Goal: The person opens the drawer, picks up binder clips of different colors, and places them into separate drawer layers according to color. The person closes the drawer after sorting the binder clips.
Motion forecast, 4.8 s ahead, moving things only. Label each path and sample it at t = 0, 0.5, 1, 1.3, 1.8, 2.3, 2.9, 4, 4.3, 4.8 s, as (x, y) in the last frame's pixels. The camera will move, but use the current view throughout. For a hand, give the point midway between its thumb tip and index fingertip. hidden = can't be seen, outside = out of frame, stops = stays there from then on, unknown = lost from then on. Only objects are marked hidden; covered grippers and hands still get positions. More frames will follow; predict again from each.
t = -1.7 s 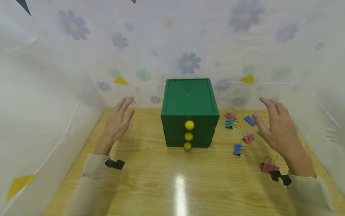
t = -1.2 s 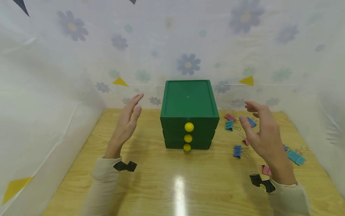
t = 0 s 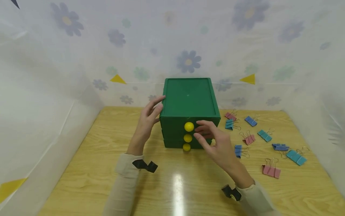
green drawer with yellow knob: (190, 123) (190, 123) (190, 127) (191, 130) (191, 134) (191, 139) stops
right hand: (198, 130) (190, 129) (191, 134) (193, 140) (193, 151) (193, 162) (193, 165) (247, 142) (249, 139) (244, 143)

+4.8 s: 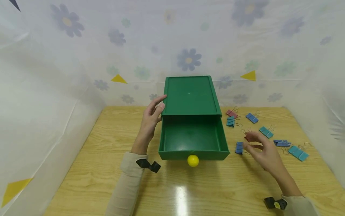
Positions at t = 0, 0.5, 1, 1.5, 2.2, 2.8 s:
blue binder clip: (239, 148) (239, 148) (239, 148) (241, 141) (245, 128) (247, 124)
right hand: (246, 140) (243, 145) (242, 147) (245, 141) (247, 128) (250, 124)

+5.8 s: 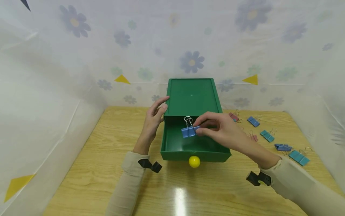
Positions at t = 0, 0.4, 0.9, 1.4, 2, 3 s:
blue binder clip: (190, 131) (180, 138) (174, 143) stops
right hand: (198, 130) (187, 135) (180, 140) (180, 140) (194, 134) (242, 123)

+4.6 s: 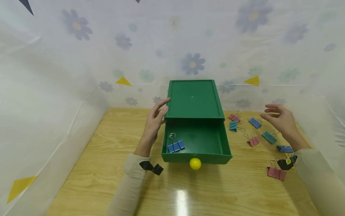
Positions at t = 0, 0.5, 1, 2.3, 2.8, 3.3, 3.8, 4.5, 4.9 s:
blue binder clip: (255, 123) (255, 123) (255, 123) (258, 115) (262, 112) (262, 113) (262, 115) (251, 122) (241, 128)
right hand: (265, 110) (264, 116) (261, 119) (262, 115) (266, 113) (267, 114) (267, 116) (259, 123) (250, 129)

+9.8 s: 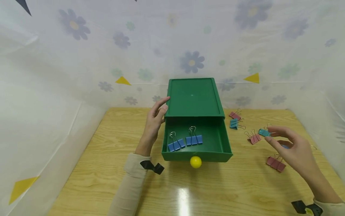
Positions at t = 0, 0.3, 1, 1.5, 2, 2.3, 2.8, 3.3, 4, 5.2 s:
blue binder clip: (286, 146) (286, 146) (286, 146) (286, 146) (284, 146) (283, 145) (285, 138) (282, 133) (276, 133) (257, 132)
right hand: (270, 134) (276, 135) (286, 139) (285, 143) (285, 147) (285, 145) (287, 138) (286, 133) (282, 130) (264, 131)

